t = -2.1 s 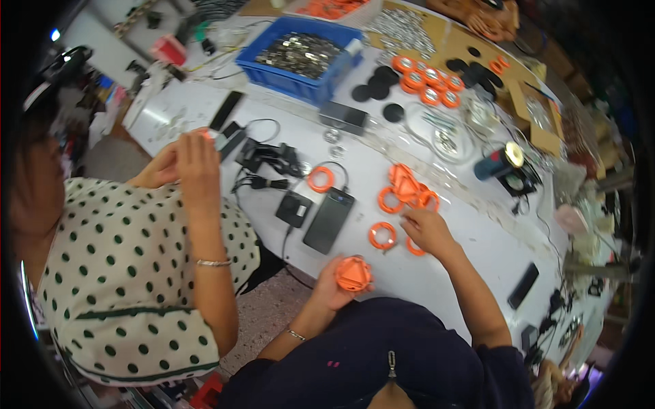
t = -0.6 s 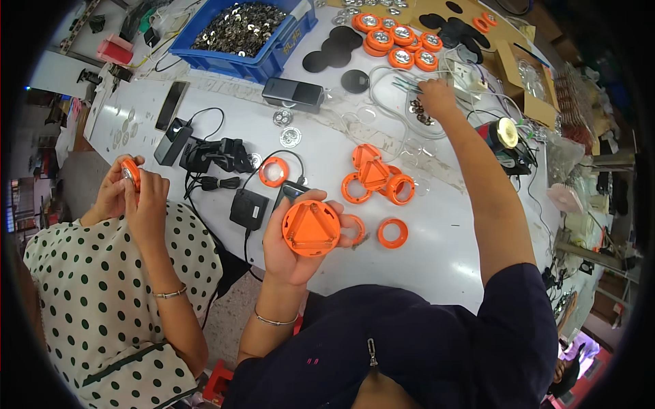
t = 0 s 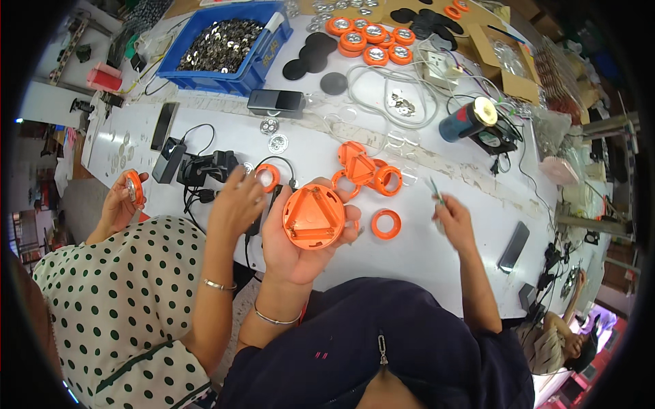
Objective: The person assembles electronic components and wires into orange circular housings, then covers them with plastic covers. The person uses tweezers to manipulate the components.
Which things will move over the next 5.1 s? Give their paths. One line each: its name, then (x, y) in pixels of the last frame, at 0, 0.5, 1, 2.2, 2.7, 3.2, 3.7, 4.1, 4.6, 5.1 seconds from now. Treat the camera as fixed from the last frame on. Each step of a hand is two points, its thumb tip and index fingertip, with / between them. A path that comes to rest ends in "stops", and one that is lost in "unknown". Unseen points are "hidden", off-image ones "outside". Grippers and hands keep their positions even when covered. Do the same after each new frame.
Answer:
orange round light housing: (313, 217) (368, 296) (390, 338) (401, 331) (388, 306) (372, 289) (364, 300) (368, 299) (366, 288) (378, 312)
white round connector with green wires: (439, 202) (443, 276) (453, 289) (443, 279) (442, 278) (446, 280) (453, 299) (471, 296) (497, 295) (492, 376)
left hand: (285, 187)/(325, 178) (340, 242)/(402, 261) (365, 282)/(433, 307) (371, 329)/(413, 291) (344, 290)/(397, 269) (328, 251)/(387, 255) (330, 250)/(387, 274) (329, 251)/(390, 271) (346, 246)/(401, 259) (358, 262)/(414, 289)
right hand: (437, 205)/(433, 198) (444, 251)/(427, 255) (445, 266)/(432, 266) (437, 267)/(425, 269) (436, 266)/(423, 269) (437, 267)/(427, 265) (447, 276)/(442, 260) (453, 276)/(441, 266) (460, 273)/(453, 270) (421, 340)/(428, 339)

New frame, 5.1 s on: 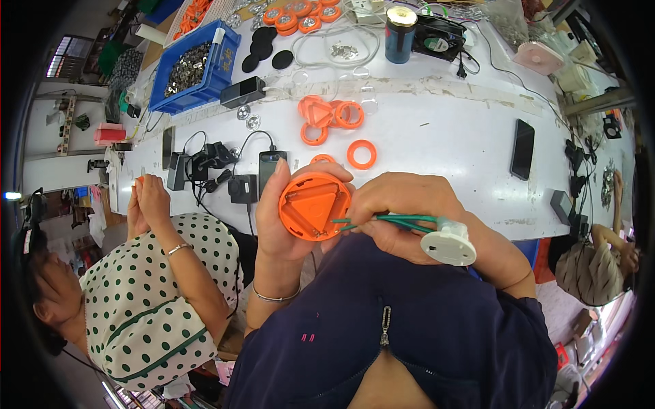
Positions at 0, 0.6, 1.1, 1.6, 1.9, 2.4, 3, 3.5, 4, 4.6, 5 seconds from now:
orange round light housing: (314, 207) (327, 216) (358, 221) (359, 213) (362, 217) (357, 214) (359, 217) (359, 214) (352, 206) (343, 204) (341, 203)
white round connector with green wires: (436, 236) (484, 171) (456, 167) (448, 150) (447, 164) (459, 165) (442, 113) (452, 111) (476, 141) (442, 179) (418, 193)
left hand: (277, 159)/(343, 173) (301, 172)/(361, 179) (345, 189)/(377, 176) (350, 182)/(377, 169) (344, 184)/(377, 175) (332, 170)/(379, 173) (333, 172)/(384, 178) (331, 169)/(382, 174) (319, 159)/(378, 172) (307, 162)/(366, 169) (301, 159)/(358, 164)
right hand: (366, 228)/(363, 218) (409, 169)/(410, 159) (395, 172)/(394, 166) (389, 161)/(391, 154) (391, 169)/(391, 161) (390, 175)/(388, 164) (396, 177)/(397, 173) (401, 168)/(398, 166) (399, 220)/(405, 209) (372, 246)/(378, 232) (363, 250)/(361, 234)

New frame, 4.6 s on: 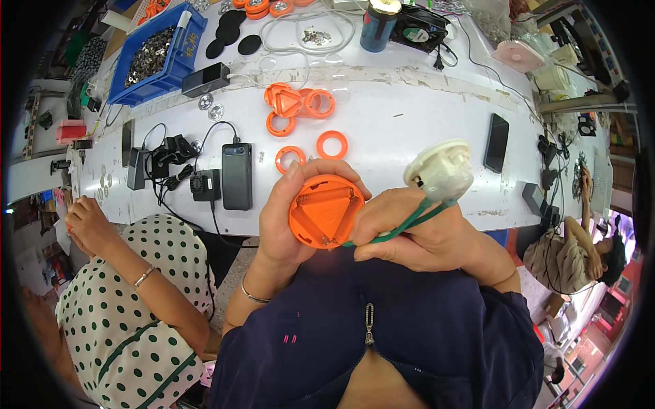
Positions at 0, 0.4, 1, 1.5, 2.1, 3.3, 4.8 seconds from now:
white round connector with green wires: (434, 184) (409, 199) (405, 186) (397, 199) (414, 208) (398, 215) (437, 207)
left hand: (283, 164)/(350, 171) (277, 160)/(342, 166) (284, 157)/(346, 169) (284, 160)/(346, 175) (290, 160)/(351, 176) (296, 160)/(351, 177) (280, 161)/(339, 169)
right hand: (359, 256)/(365, 241) (352, 263)/(346, 243) (348, 261)/(349, 245) (344, 260)/(345, 244) (347, 265)/(349, 252) (339, 256)/(338, 243) (342, 245)/(339, 229)

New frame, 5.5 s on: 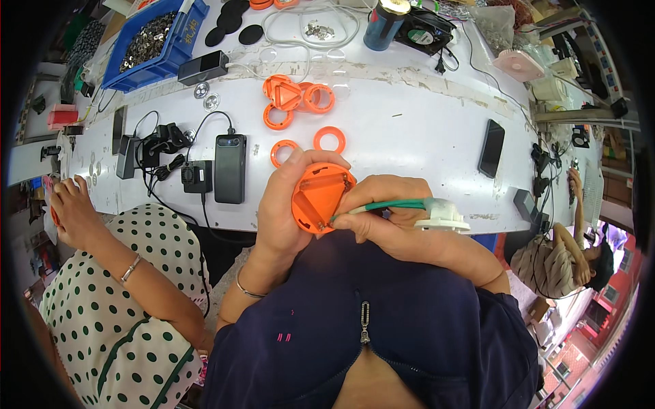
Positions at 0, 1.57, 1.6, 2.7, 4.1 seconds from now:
orange round light housing: hidden (317, 199) (317, 202) (337, 219) (337, 213)
white round connector with green wires: (430, 212) (428, 152) (409, 129) (353, 180) (345, 171)
right hand: (342, 223)/(345, 219) (363, 192)/(361, 181) (364, 186)/(363, 176) (393, 219)/(407, 216) (379, 180)/(383, 178)

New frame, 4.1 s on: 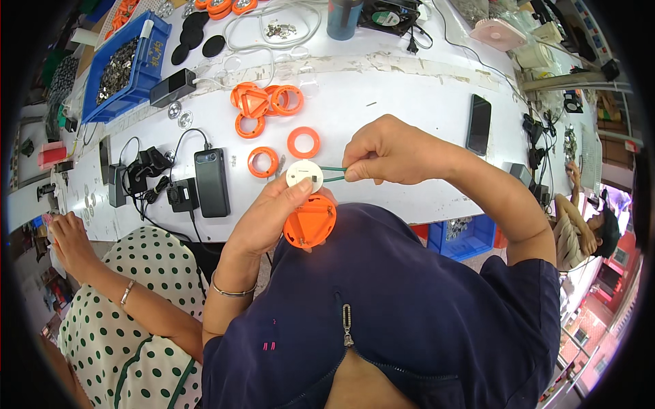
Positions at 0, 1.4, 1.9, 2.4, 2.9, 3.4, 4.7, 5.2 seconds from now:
orange round light housing: (309, 221) (300, 213) (282, 199) (295, 195) (301, 196) (301, 196) (302, 187) (299, 208)
white round connector with green wires: (312, 176) (312, 172) (328, 103) (412, 157) (397, 227) (396, 216) (378, 266) (368, 306)
left hand: (306, 179)/(324, 186) (302, 167)/(318, 182) (250, 151)/(300, 171) (260, 175)/(294, 158) (276, 193)/(294, 158) (281, 194)/(295, 157) (294, 195)/(292, 159) (304, 223)/(292, 188)
right hand: (349, 180)/(355, 176) (361, 205)/(376, 200) (335, 165)/(336, 169) (343, 208)/(338, 191) (329, 231)/(317, 213) (327, 232)/(316, 212) (324, 230)/(312, 227) (331, 251)/(317, 250)

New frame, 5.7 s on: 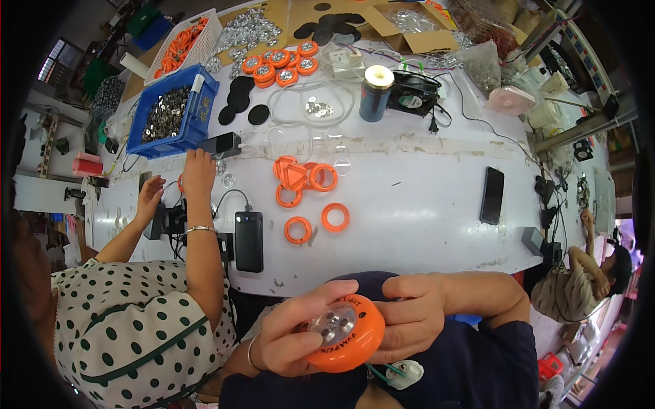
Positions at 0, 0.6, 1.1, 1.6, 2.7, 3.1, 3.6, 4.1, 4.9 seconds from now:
orange round light housing: (342, 332) (352, 355) (342, 368) (285, 373) (230, 255) (239, 253) (249, 247) (290, 261) (280, 261)
white round connector with green wires: (399, 373) (407, 376) (399, 381) (345, 393) (282, 241) (307, 266) (366, 243) (369, 259) (356, 294)
left hand: (357, 319)/(331, 322) (349, 338)/(322, 353) (320, 344)/(288, 362) (297, 344)/(243, 368) (216, 260)/(220, 232) (224, 258)/(228, 231) (232, 247)/(247, 226) (278, 261)/(285, 238) (266, 263)/(274, 235)
right hand: (368, 342)/(354, 339) (376, 344)/(364, 350) (369, 381)/(349, 355) (326, 388)/(296, 365) (250, 270)/(243, 264) (264, 275)/(245, 267) (300, 254)/(289, 246) (307, 270)/(297, 262) (303, 286)/(289, 280)

